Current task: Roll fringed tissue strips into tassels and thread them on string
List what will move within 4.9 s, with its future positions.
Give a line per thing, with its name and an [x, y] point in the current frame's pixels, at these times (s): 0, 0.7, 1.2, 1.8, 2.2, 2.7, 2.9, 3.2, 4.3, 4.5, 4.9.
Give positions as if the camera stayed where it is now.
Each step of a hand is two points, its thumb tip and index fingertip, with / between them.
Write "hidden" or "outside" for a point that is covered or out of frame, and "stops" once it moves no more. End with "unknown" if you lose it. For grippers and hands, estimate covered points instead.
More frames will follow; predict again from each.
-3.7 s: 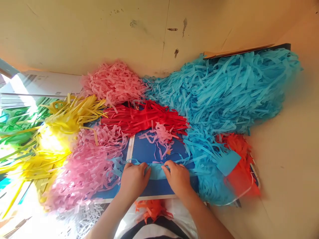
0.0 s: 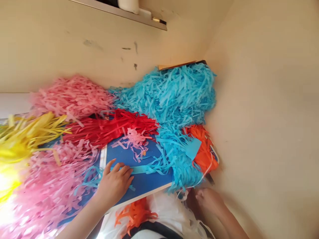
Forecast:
light blue fringed tissue strip: [140, 170] [133, 170] [133, 171] [132, 171] [133, 173] [133, 171] [134, 171] [133, 171] [134, 170] [135, 169] [134, 181]
left hand: [132, 173]/[133, 171] [134, 174]/[131, 172] [122, 176]/[126, 176] [121, 175]/[121, 178] [121, 176]/[120, 181] [127, 175]/[129, 176] [130, 172]/[131, 174] [129, 171]/[132, 172] [126, 175]/[132, 173] [132, 173]/[132, 174] [125, 186]/[132, 184]
right hand: [193, 196]/[195, 203] [137, 168]/[139, 172] [141, 166]/[143, 170] [144, 165]/[146, 167] [145, 165]/[146, 168] [139, 168]/[140, 171] [139, 166]/[140, 170] [136, 168]/[136, 172] [140, 167]/[139, 170] [138, 166]/[138, 169] [133, 183]/[133, 186]

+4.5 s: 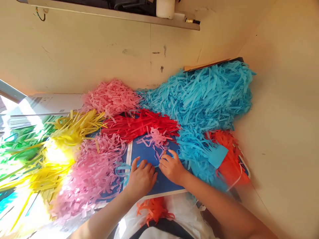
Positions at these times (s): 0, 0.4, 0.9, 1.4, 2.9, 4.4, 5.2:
light blue fringed tissue strip: [157, 167] [159, 179] [177, 211] [170, 203] [154, 211] [161, 207] [162, 207]
left hand: [154, 170]/[154, 171] [152, 182]/[158, 181] [156, 187]/[166, 190] [161, 188]/[166, 186] [160, 173]/[160, 180] [166, 179]/[169, 181] [173, 185]/[171, 185]
right hand: [160, 165]/[159, 168] [158, 180]/[157, 183] [167, 193]/[168, 201] [171, 183]/[173, 185] [175, 136]/[172, 133] [173, 177]/[172, 174] [175, 183]/[174, 186]

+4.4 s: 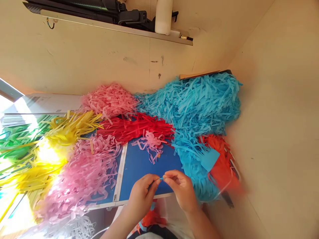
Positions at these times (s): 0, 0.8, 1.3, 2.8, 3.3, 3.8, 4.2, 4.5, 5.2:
light blue fringed tissue strip: [152, 207] [153, 207] [168, 183] hidden hidden [171, 203] [165, 216] [154, 209] [152, 209]
white string: [229, 183] [229, 183] [229, 183] [229, 183] [228, 182] [209, 167] [189, 179] [176, 183] [174, 176]
left hand: [159, 180]/[162, 183] [165, 186]/[163, 186] [165, 183]/[168, 186] unknown
right hand: [165, 178]/[165, 175] [167, 183]/[166, 186] [172, 183]/[169, 184] [250, 170]/[242, 172] [237, 155]/[238, 161] [210, 164]/[204, 165] [198, 158]/[191, 160] [182, 169]/[175, 176] [163, 187]/[164, 199]

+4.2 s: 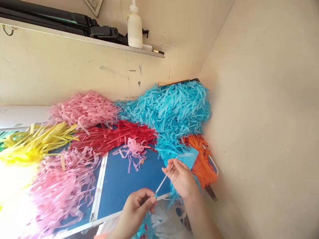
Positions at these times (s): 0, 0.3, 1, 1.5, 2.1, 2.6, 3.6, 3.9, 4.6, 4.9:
light blue fringed tissue strip: [145, 224] [133, 219] [130, 220] [130, 225] [133, 209] [147, 214] hidden hidden hidden hidden
red fringed tissue strip: hidden hidden hidden hidden hidden hidden [118, 131] [117, 130] [118, 127] [116, 119]
white string: [164, 180] [153, 187] [152, 180] [153, 180] [155, 179] [172, 180] [167, 146] stops
left hand: [158, 195]/[156, 205] [141, 192]/[142, 193] [137, 191]/[137, 191] [139, 194]/[139, 194] [138, 202]/[138, 200] [145, 215]/[148, 214] [123, 142]/[123, 138] [121, 140]/[121, 137] [116, 127]/[114, 124] [113, 115]/[112, 114]
right hand: [174, 159]/[170, 162] [160, 171]/[154, 180] [142, 194]/[144, 206] [144, 197]/[148, 210] [143, 199]/[143, 206] [194, 146]/[194, 152] [131, 152]/[132, 151] [122, 145]/[124, 143] [110, 148]/[116, 137] [112, 143]/[116, 136]

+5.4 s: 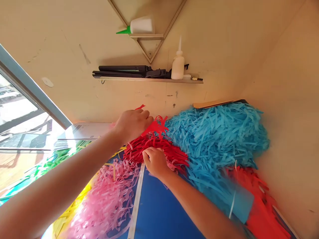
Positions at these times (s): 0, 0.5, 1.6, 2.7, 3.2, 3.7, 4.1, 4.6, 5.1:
red fringed tissue strip: [154, 124] [148, 195] [168, 207] [165, 204] [165, 203] [166, 202] [166, 201] [164, 198] [163, 198]
left hand: [147, 121]/[145, 124] [139, 216]/[147, 204] [160, 224]/[168, 215] [155, 199]/[153, 204] [156, 196]/[152, 202] [157, 209]/[161, 208] [154, 207]/[160, 206] [154, 200]/[151, 204] [154, 195]/[151, 204]
right hand: [146, 152]/[145, 150] [158, 184]/[149, 173] [178, 212]/[184, 194] [176, 198]/[177, 203] [176, 197]/[178, 203] [177, 207]/[174, 205] [176, 206]/[171, 201] [173, 192]/[175, 198] [173, 192]/[176, 197]

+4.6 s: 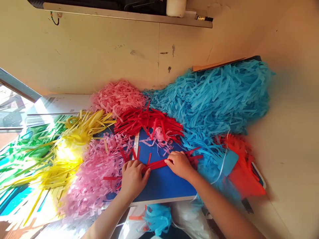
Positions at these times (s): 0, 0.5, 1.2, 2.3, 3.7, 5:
left hand: [148, 167]/[146, 170] [148, 163]/[145, 170] [154, 167]/[153, 167] [149, 164]/[147, 167] [154, 163]/[158, 164] [150, 163]/[149, 166]
right hand: [166, 159]/[168, 163] [166, 159]/[169, 163] [162, 162]/[164, 164] [169, 159]/[172, 163] [162, 160]/[162, 163] [172, 159]/[172, 163]

